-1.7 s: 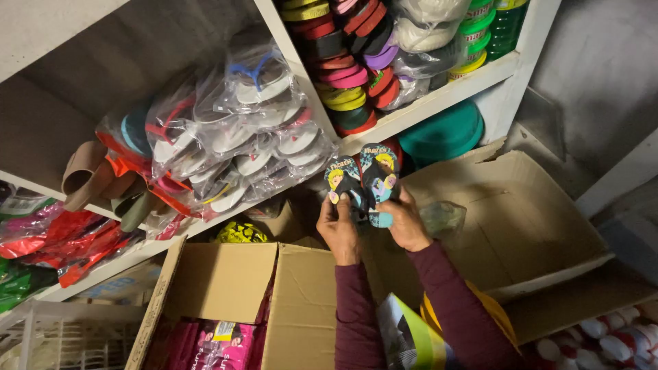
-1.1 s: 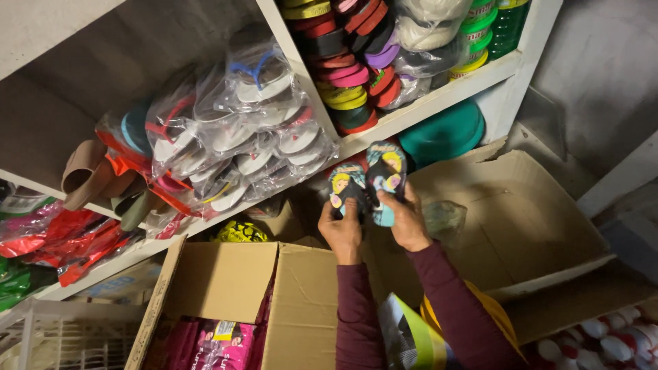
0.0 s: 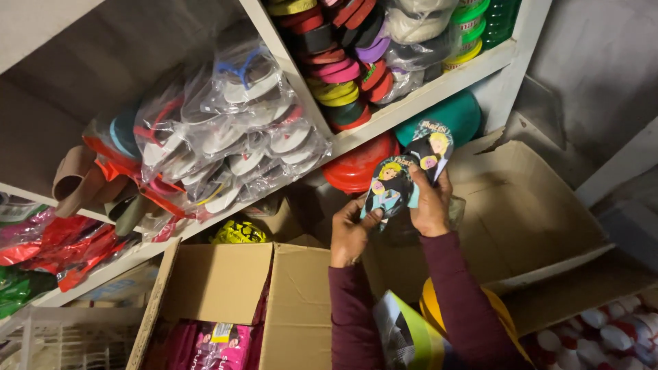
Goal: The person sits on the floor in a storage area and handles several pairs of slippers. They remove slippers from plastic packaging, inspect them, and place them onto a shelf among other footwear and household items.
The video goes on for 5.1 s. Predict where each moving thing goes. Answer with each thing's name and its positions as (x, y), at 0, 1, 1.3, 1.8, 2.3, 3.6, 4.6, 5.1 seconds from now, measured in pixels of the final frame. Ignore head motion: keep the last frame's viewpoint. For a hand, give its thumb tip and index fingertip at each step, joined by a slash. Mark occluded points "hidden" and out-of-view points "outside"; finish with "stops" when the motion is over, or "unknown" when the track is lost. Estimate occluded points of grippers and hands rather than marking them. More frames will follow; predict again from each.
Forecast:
pair of black and teal Frozen flip-flops: (409, 173) (418, 172) (396, 179) (383, 182) (390, 181) (382, 168) (375, 166) (372, 169)
left hand: (380, 210)/(378, 197) (387, 207)/(361, 182) (378, 201)/(368, 194) (377, 205)/(372, 205) (382, 210)/(376, 191) (364, 194)/(363, 182) (374, 194)/(359, 178) (378, 195)/(360, 178)
right hand: (414, 169)/(423, 151) (416, 167)/(429, 150) (391, 178)/(403, 160) (376, 188)/(383, 171) (381, 180)/(388, 166) (397, 174)/(403, 152) (396, 189)/(393, 153) (390, 188)/(391, 151)

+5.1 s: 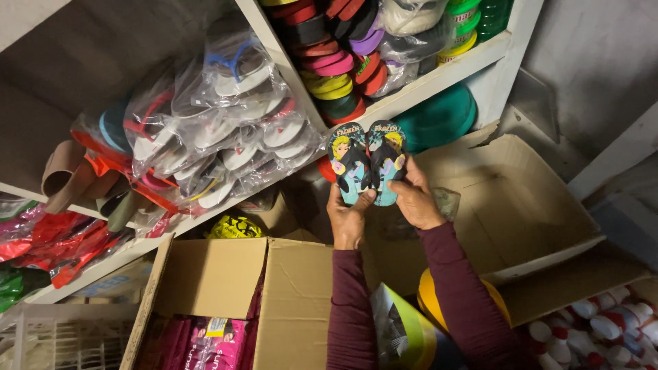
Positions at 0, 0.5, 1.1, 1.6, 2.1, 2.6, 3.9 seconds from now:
pair of black and teal Frozen flip-flops: (368, 163) (370, 166) (386, 177) (391, 179) (394, 182) (403, 196) (473, 197)
left hand: (374, 190)/(356, 173) (373, 192)/(359, 176) (380, 202)/(369, 186) (385, 205)/(375, 188) (390, 207)/(380, 185) (392, 219)/(385, 201) (444, 222)/(445, 200)
right hand: (386, 183)/(388, 146) (406, 168)/(397, 145) (414, 166)/(414, 154) (431, 152)/(424, 149) (427, 154)/(420, 158) (422, 163)/(421, 173) (506, 153)/(499, 158)

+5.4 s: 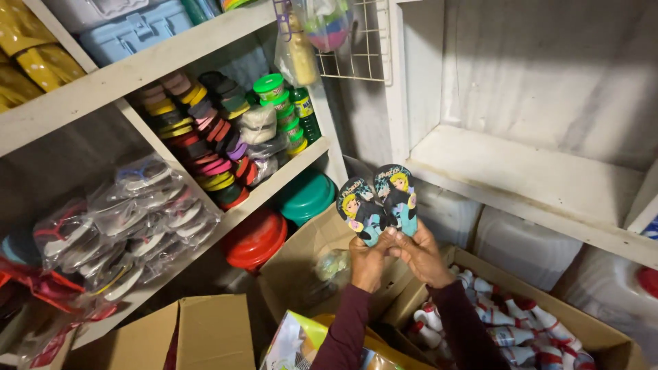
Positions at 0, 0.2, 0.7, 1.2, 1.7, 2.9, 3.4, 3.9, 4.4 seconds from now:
pair of black and teal Frozen flip-flops: (378, 206) (376, 204) (382, 205) (379, 219) (387, 216) (418, 190) (425, 190) (417, 195) (416, 204)
left hand: (392, 230)/(392, 226) (390, 229)/(389, 224) (340, 203)/(339, 181) (373, 186)/(370, 179) (384, 181)/(379, 178) (423, 150)/(417, 147) (430, 146)/(420, 140) (425, 149)/(411, 149) (428, 158)/(417, 156)
right hand: (398, 233)/(394, 212) (393, 235)/(391, 210) (401, 232)/(399, 210) (398, 243)/(391, 219) (395, 245)/(391, 227) (448, 203)/(431, 194) (457, 201)/(444, 194) (440, 221)/(429, 211) (431, 234)/(427, 225)

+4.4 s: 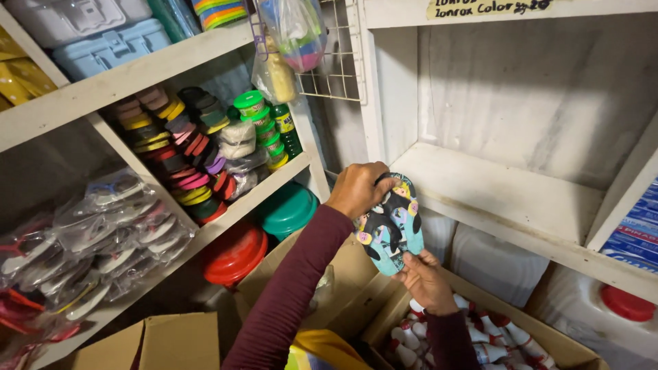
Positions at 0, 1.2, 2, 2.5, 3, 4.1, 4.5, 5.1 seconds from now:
pair of black and teal Frozen flip-flops: (390, 225) (383, 234) (376, 203) (377, 191) (378, 180) (337, 212) (323, 221) (324, 247)
left hand: (399, 181)/(388, 178) (394, 191)/(378, 188) (359, 187)/(360, 182) (335, 174)/(342, 178) (327, 221)/(332, 223) (342, 231)/(347, 224) (324, 244)/(330, 232) (316, 262)/(320, 246)
right hand: (407, 255)/(403, 245) (394, 263)/(389, 254) (389, 231)/(383, 226) (384, 221)/(382, 215) (382, 211)/(381, 204) (367, 227)/(346, 237) (352, 247)/(345, 273) (338, 224)/(331, 227)

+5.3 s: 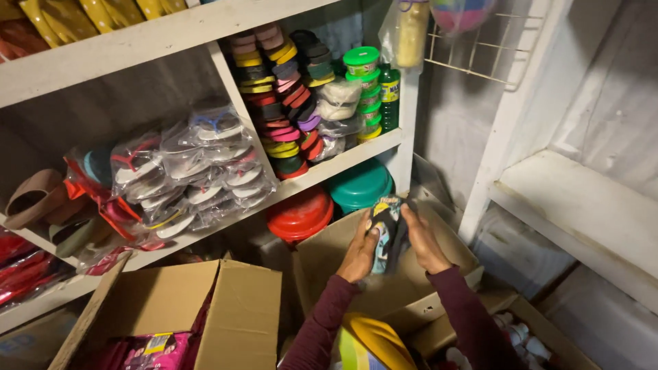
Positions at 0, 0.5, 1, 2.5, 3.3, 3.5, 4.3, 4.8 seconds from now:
pair of black and teal Frozen flip-flops: (387, 233) (366, 234) (367, 234) (364, 221) (350, 163) (346, 114) (327, 67) (324, 65)
left hand: (376, 233)/(375, 211) (358, 235)/(348, 214) (356, 238)/(341, 214) (347, 238)/(354, 231) (344, 187)/(334, 174) (345, 140)/(335, 128) (329, 106)/(324, 100) (345, 159)/(349, 151)
right hand: (407, 206)/(393, 207) (387, 207)/(373, 210) (385, 205)/(369, 206) (384, 191)/(375, 193) (360, 190)/(363, 180) (362, 137)/(362, 127) (331, 58)/(330, 61) (329, 50)/(326, 47)

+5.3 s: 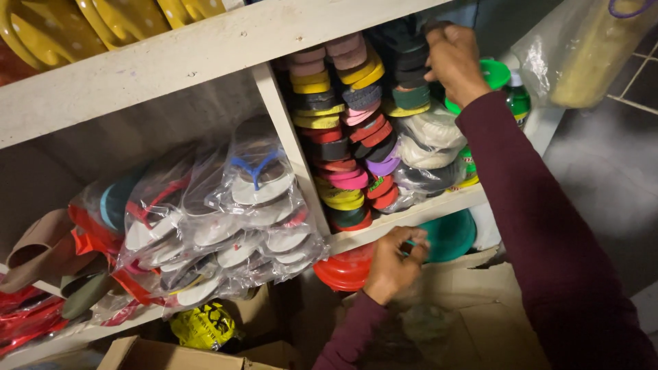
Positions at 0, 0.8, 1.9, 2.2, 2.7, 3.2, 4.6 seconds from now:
small blue-strapped slippers in clear plastic bag: (426, 322) (426, 322) (426, 322) (426, 322) (426, 322) (420, 322) (448, 333)
left hand: (420, 246)/(424, 235) (434, 284)/(441, 275) (359, 299)/(360, 293) (369, 292)/(369, 286) (376, 290)/(372, 281) (379, 292)/(375, 284) (412, 312)/(415, 296)
right hand: (430, 29)/(424, 44) (395, 77)/(414, 41) (464, 228)/(467, 227) (419, 321)/(416, 317) (389, 360)/(390, 344) outside/(406, 365) (455, 344)/(449, 314)

